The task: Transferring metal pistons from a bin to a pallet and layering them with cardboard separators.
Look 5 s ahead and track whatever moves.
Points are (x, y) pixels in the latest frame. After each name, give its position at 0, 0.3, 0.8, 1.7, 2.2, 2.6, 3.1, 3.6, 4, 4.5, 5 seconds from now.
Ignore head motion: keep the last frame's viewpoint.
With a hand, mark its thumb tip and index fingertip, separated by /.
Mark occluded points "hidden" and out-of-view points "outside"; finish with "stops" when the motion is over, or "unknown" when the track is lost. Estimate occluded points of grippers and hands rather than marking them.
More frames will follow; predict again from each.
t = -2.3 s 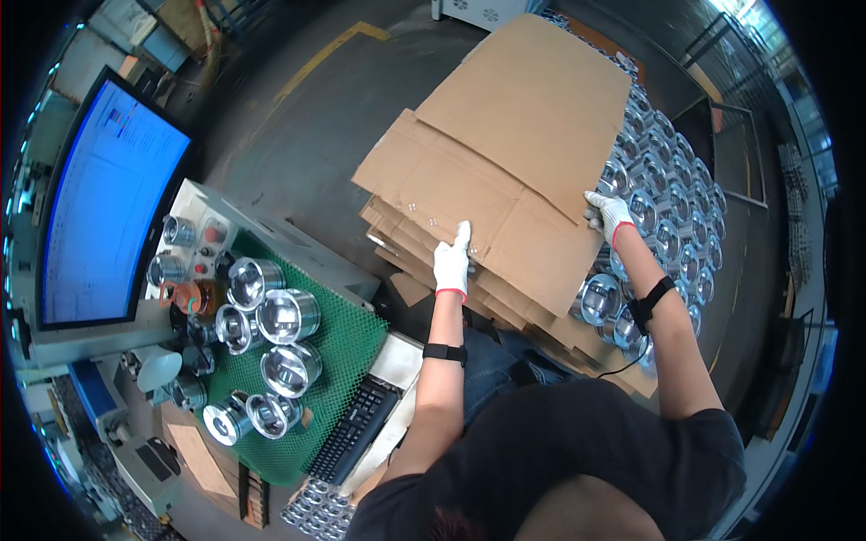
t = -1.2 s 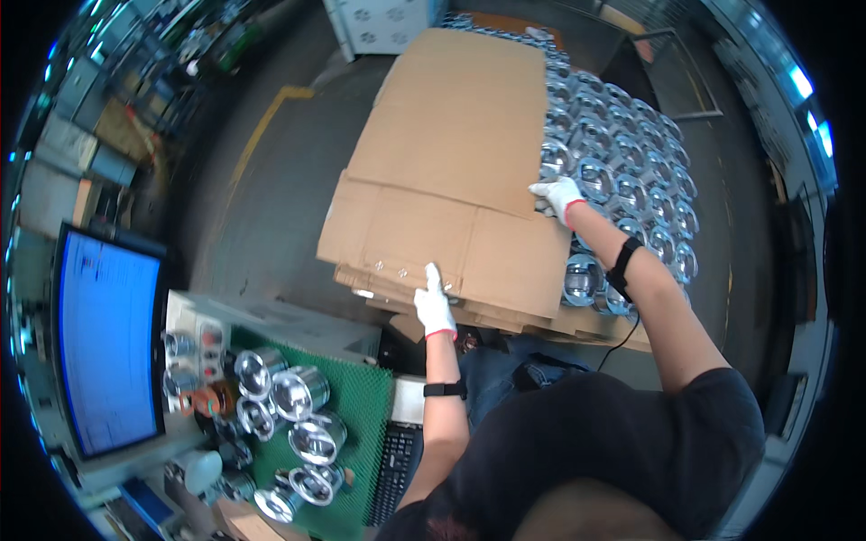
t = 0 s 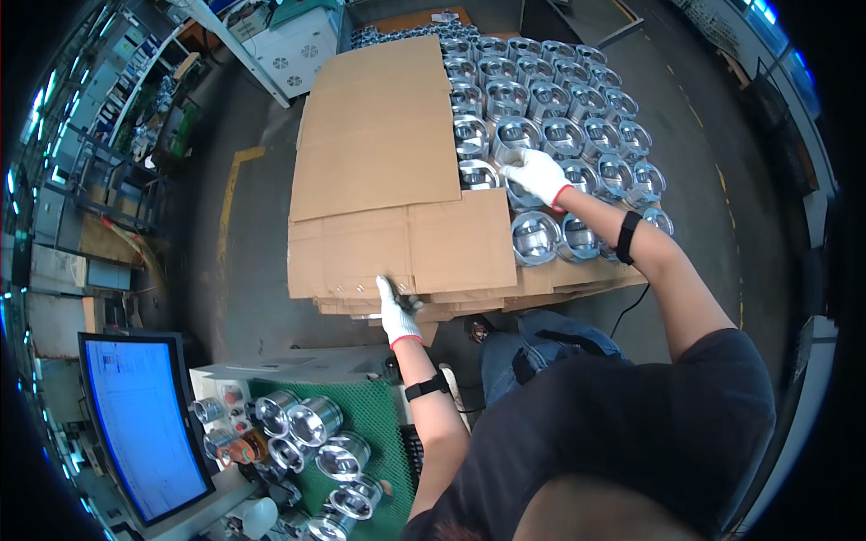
shiny metal piston: (329, 525) (329, 525) (329, 525) (329, 525) (329, 525) (329, 525) (329, 525) (329, 525) (329, 525) (351, 527) outside
shiny metal piston: (356, 496) (356, 496) (356, 496) (356, 496) (356, 496) (353, 484) (417, 534) outside (427, 504) (409, 479) (333, 506)
left hand: (378, 277)/(398, 283) (401, 323)/(416, 327) (566, 396)/(560, 394) (566, 489)/(563, 486) outside outside outside outside outside/(395, 528) (361, 517)/(341, 508) outside
right hand: (504, 170)/(508, 165) (543, 202)/(541, 191) (595, 339)/(583, 328) (538, 445)/(529, 441) (470, 524)/(455, 514) (364, 480)/(358, 475) (422, 535)/(412, 525) outside (415, 494)/(422, 497) (398, 477)/(397, 471) (325, 511)/(323, 504)

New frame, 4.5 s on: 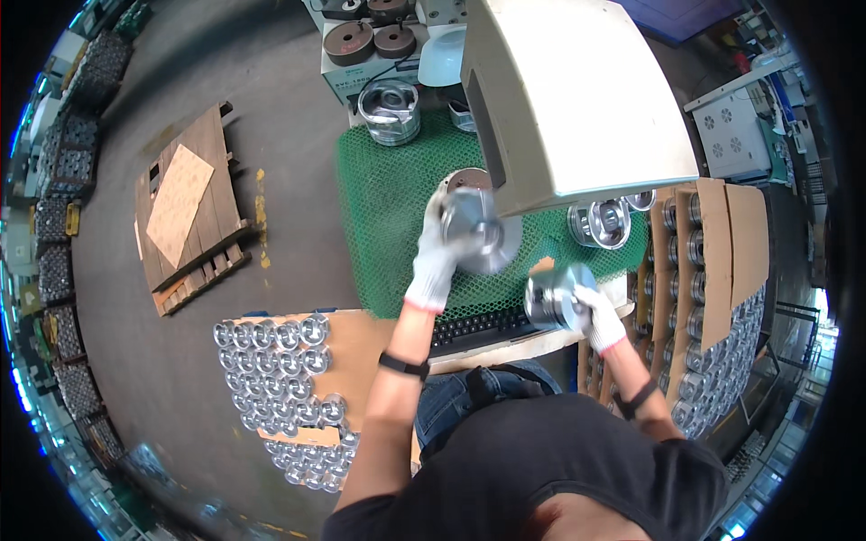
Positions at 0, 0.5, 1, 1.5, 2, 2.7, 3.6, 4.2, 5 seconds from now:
shiny metal piston: (482, 230) (377, 418) (384, 415) (374, 400) (380, 411) (419, 430) (404, 296) (373, 173) (377, 174)
shiny metal piston: (560, 298) (468, 187) (449, 195) (468, 191) stops
shiny metal piston: (599, 223) (599, 223) (599, 223) (599, 223) (599, 223) (599, 223) (599, 223) (599, 223) (567, 256)
left hand: (484, 239)/(444, 194) (377, 426)/(357, 406) (382, 420)/(374, 407) (366, 401)/(356, 385) (375, 405)/(365, 387) (411, 425)/(401, 401) (380, 412)/(381, 399) (375, 385)/(381, 375) (361, 400)/(365, 389)
right hand: (578, 288)/(575, 283) (470, 177)/(473, 171) (455, 218)/(444, 161) (471, 296)/(484, 253) (512, 359)/(522, 330) (487, 383)/(464, 375) (397, 317)/(400, 297) (366, 195)/(368, 179) (563, 266)/(567, 249)

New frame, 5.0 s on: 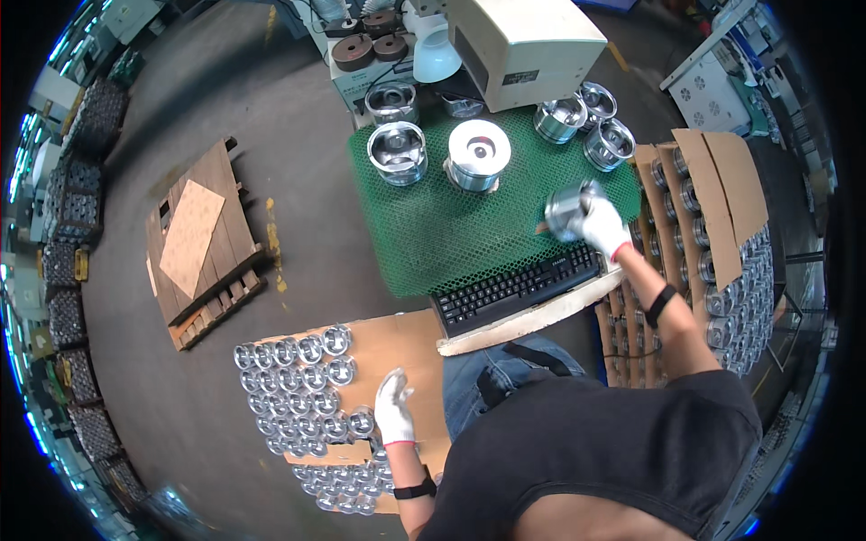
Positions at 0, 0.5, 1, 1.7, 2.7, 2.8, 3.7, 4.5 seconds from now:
shiny metal piston: (478, 154) (478, 154) (478, 154) (498, 194) (409, 392) (407, 388) (473, 354) (402, 208)
shiny metal piston: (574, 211) (397, 397) (526, 269) (575, 211) (463, 157) (461, 149) (476, 156) (476, 156)
left hand: (393, 377)/(397, 368) (353, 400)/(369, 360) (547, 309)/(530, 294) (499, 208)/(457, 174) (407, 399)/(391, 386) (407, 395)/(393, 382) (443, 357)/(446, 333) (410, 376)/(409, 368)
right hand: (572, 220)/(573, 207) (430, 374)/(405, 346) (526, 312)/(500, 278) (588, 198)/(580, 194) (458, 173)/(453, 125) (452, 169)/(453, 122) (513, 293)/(483, 307) (407, 235)/(399, 225)

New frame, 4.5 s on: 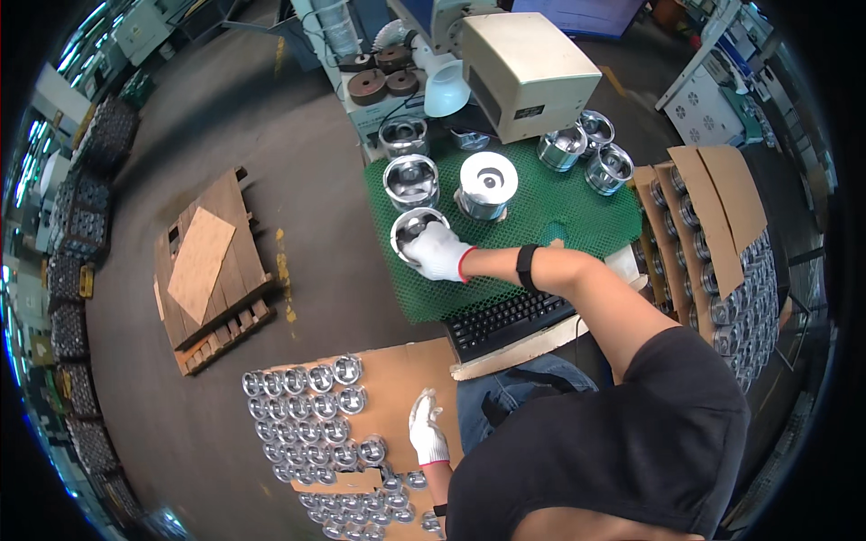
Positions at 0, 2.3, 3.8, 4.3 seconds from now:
shiny metal piston: (486, 185) (486, 185) (425, 414) (422, 358)
shiny metal piston: (608, 169) (608, 285) (478, 185) (490, 184)
left hand: (426, 399)/(425, 392) (481, 230)/(474, 223) (419, 422)/(403, 412) (414, 368)/(401, 351)
right hand: (423, 263)/(415, 253) (617, 281)/(606, 274) (473, 201)/(471, 161) (524, 282)/(528, 242)

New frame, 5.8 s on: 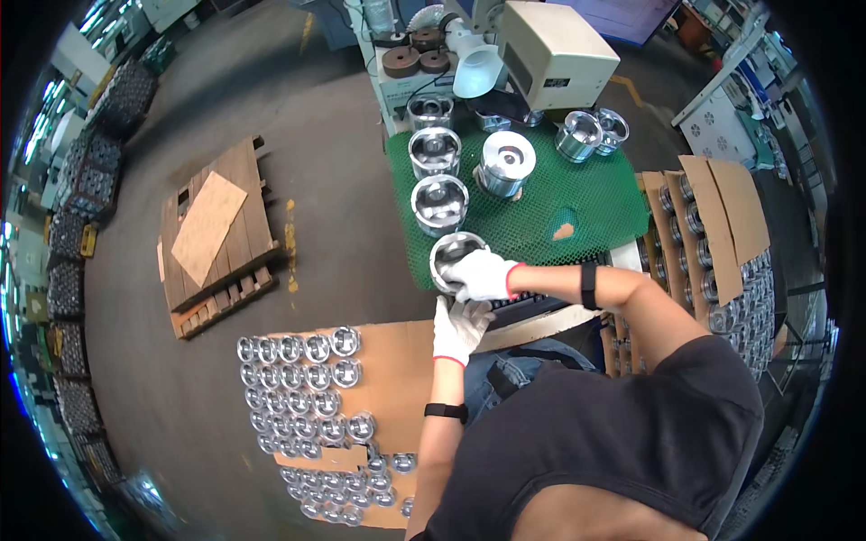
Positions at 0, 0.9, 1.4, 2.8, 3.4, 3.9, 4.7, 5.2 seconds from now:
shiny metal piston: (434, 153) (434, 153) (434, 153) (659, 354) (756, 241) (734, 209) stops
shiny metal piston: (440, 204) (439, 205) (554, 286) (707, 439) (748, 397) (780, 270) (763, 189) (758, 184)
shiny metal piston: (459, 261) (443, 266) (576, 344) (680, 464) (726, 424) (765, 288) (750, 201) (745, 192)
left hand: (442, 297)/(469, 291) (422, 308)/(444, 298) (387, 271)/(372, 262) (668, 366)/(657, 347) (758, 262)/(758, 252) (738, 222)/(735, 222) (720, 193)/(723, 187) (720, 194)/(722, 187)
right hand: (463, 298)/(455, 282) (443, 239)/(433, 226) (562, 325)/(544, 305) (686, 458)/(693, 446) (733, 417)/(738, 405) (771, 285)/(774, 277) (756, 197)/(757, 188) (751, 189)/(753, 183)

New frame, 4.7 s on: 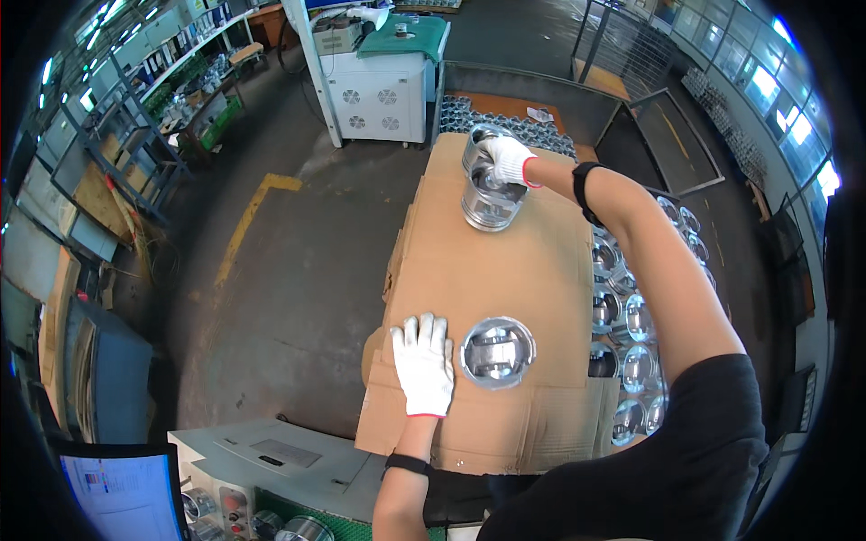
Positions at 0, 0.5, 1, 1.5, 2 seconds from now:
shiny metal piston: (497, 352) (497, 352) (497, 352) (492, 346) (460, 229)
shiny metal piston: (489, 151) (471, 139) stops
shiny metal piston: (492, 197) (470, 180) stops
right hand: (494, 179)/(478, 157) (472, 166)/(463, 146) (472, 200)/(471, 165) (514, 346)/(512, 354) (480, 228)/(476, 239)

